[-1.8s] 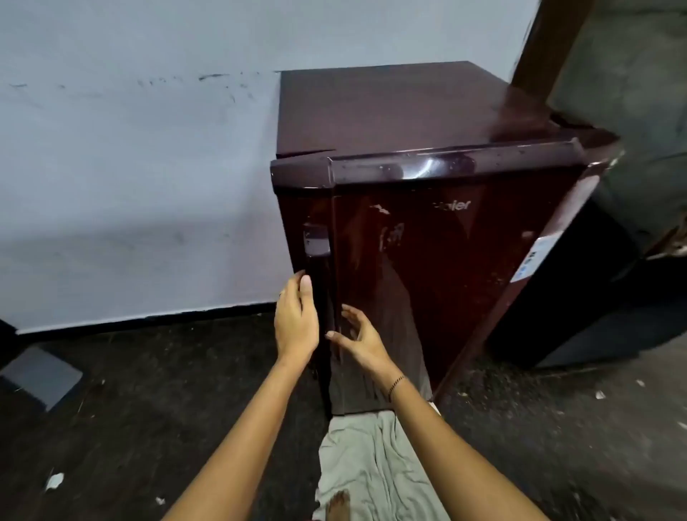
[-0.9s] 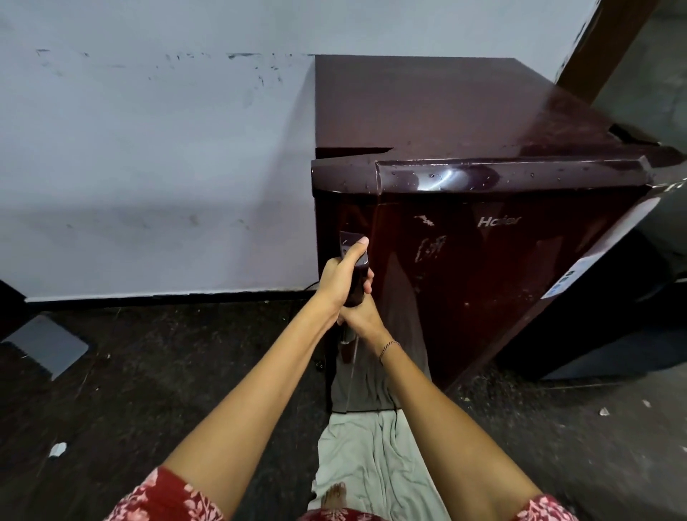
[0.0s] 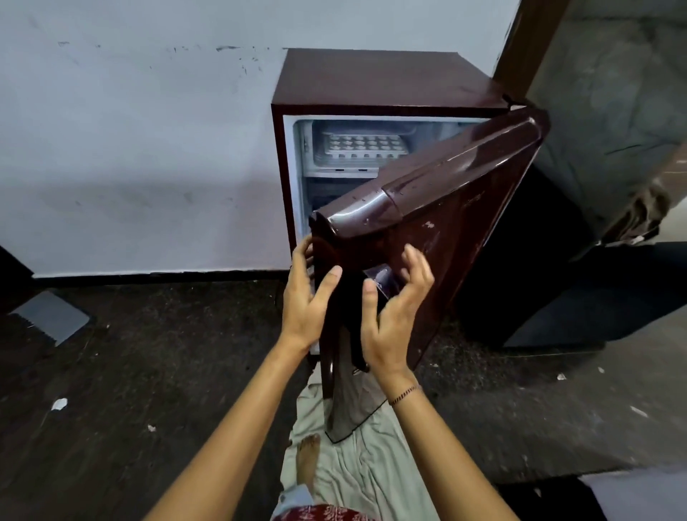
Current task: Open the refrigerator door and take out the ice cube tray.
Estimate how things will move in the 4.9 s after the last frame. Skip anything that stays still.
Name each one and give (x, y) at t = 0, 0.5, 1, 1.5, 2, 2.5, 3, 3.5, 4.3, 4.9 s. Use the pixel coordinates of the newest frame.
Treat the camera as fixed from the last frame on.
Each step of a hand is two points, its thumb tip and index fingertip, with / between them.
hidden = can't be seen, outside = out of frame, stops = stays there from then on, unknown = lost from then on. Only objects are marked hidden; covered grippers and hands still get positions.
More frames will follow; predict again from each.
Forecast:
maroon refrigerator door: (419, 258) (460, 284) (500, 323) (527, 329) (535, 283) stops
white ice cube tray: (365, 146) (365, 146) (365, 146) (365, 146) (365, 146) (365, 146) (365, 146) (365, 146) (364, 148) (372, 168)
left hand: (339, 268)/(319, 236) (445, 310)/(452, 318) (657, 339)/(677, 292) outside outside (439, 295)/(427, 267) (367, 243)/(357, 227) (359, 174)/(346, 164) (336, 144)/(329, 145) (340, 159)/(331, 158)
right hand: (372, 275)/(403, 249) (453, 306)/(474, 297) (673, 355)/outside outside outside (472, 304)/(472, 288) (399, 256)/(401, 250) (401, 179)/(405, 177) (398, 140)/(400, 146) (414, 158)/(418, 157)

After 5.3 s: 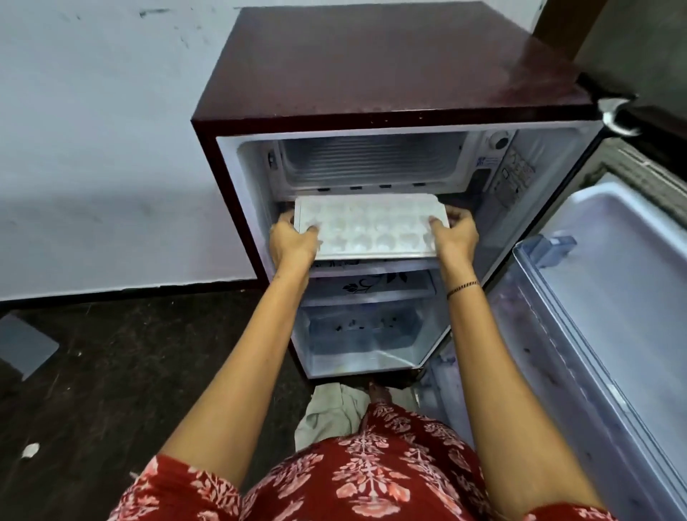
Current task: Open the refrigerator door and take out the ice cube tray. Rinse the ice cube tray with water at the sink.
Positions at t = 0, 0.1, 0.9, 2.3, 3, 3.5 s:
white ice cube tray: (370, 226) (368, 244) (387, 399) outside hidden hidden
left hand: (317, 221)/(298, 212) (312, 239)/(294, 227) (312, 386)/(291, 365) outside unknown
right hand: (434, 216)/(445, 210) (433, 234)/(446, 228) (467, 399)/(491, 391) outside unknown

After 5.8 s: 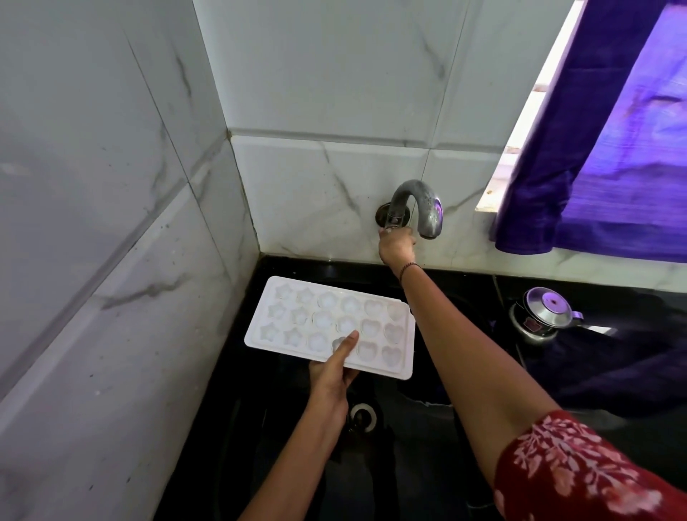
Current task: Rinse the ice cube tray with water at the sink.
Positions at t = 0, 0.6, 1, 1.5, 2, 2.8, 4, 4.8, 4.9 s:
white ice cube tray: (331, 327) (336, 342) (337, 329) (345, 311) (353, 303) (345, 302) (348, 298) (342, 292) (348, 295)
left hand: (359, 335)/(342, 327) (364, 349)/(346, 341) (365, 338)/(344, 330) (372, 319)/(349, 313) (362, 311)/(355, 309) (356, 315)/(339, 313) (359, 311)/(345, 311) (359, 309)/(339, 304) (365, 315)/(342, 307)
right hand: (387, 232)/(397, 233) (403, 289)/(409, 285) (419, 310)/(398, 303) (420, 310)/(408, 291) (422, 296)/(417, 293) (394, 321)/(405, 308) (398, 331)/(408, 313) (392, 334)/(400, 319) (390, 340)/(402, 331)

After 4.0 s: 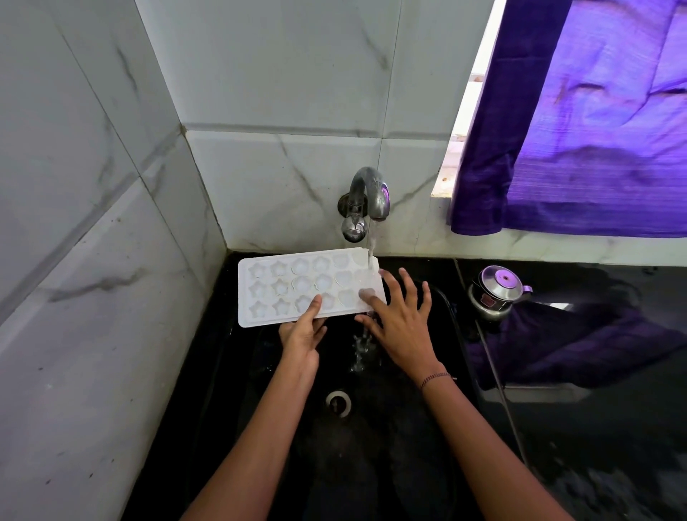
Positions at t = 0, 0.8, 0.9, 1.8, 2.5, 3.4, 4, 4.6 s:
white ice cube tray: (311, 286) (305, 280) (310, 282) (325, 316) (320, 301) (329, 284) (326, 281) (324, 279)
left hand: (322, 297)/(310, 298) (321, 295)/(303, 292) (328, 300)/(306, 294) (340, 330)/(325, 327) (334, 312)/(321, 310) (339, 301)/(326, 290) (339, 296)/(328, 287) (333, 291)/(324, 286)
right hand: (359, 313)/(370, 296) (355, 316)/(364, 303) (354, 322)/(366, 315) (362, 315)/(366, 305) (346, 315)/(357, 289) (368, 317)/(365, 284) (372, 311)/(370, 295) (366, 303)/(369, 296)

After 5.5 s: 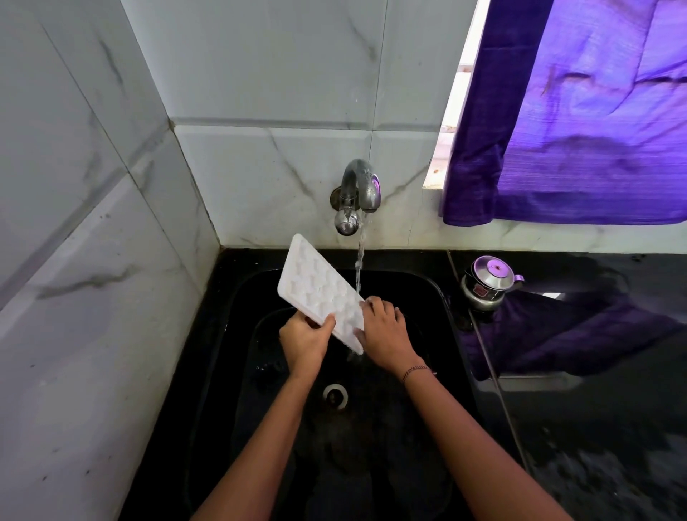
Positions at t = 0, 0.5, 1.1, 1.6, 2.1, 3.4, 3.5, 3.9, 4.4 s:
white ice cube tray: (325, 294) (330, 309) (344, 297) (349, 297) (337, 288) (345, 262) (344, 266) (344, 264) (343, 287)
left hand: (332, 315)/(323, 314) (339, 323)/(331, 319) (332, 308)/(331, 307) (314, 308)/(309, 303) (303, 303)/(297, 300) (311, 280)/(305, 278) (311, 284)/(305, 282) (312, 283)/(305, 281) (324, 293)/(315, 287)
right hand: (354, 325)/(362, 296) (349, 305)/(354, 294) (370, 336)/(369, 283) (347, 301)/(360, 279) (343, 308)/(353, 288) (353, 294)/(364, 277) (354, 294)/(366, 280) (342, 294)/(360, 281) (341, 319)/(349, 313)

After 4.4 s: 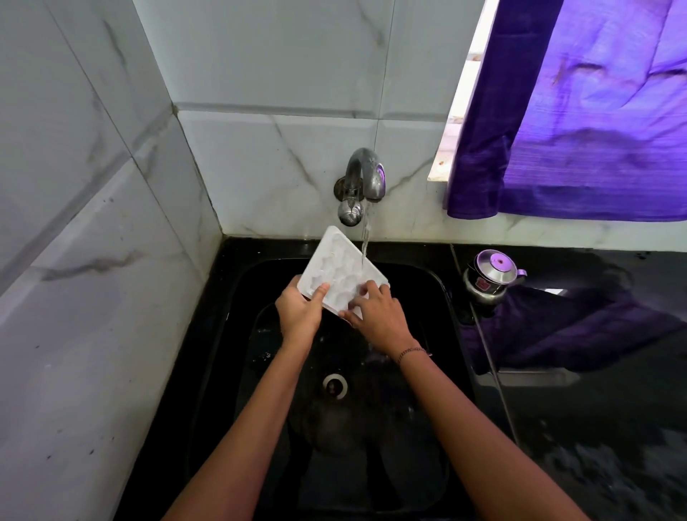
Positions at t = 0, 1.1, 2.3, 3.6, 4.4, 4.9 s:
white ice cube tray: (346, 277) (347, 302) (349, 288) (375, 290) (344, 305) (341, 304)
left hand: (326, 283)/(317, 277) (336, 331)/(329, 321) (333, 308)/(330, 302) (359, 313)/(357, 302) (331, 331)/(324, 312) (320, 334)/(319, 308)
right hand: (342, 309)/(351, 303) (366, 296)/(376, 291) (346, 278)/(349, 266) (357, 279)/(367, 293) (343, 298)/(349, 279) (363, 311)/(361, 289)

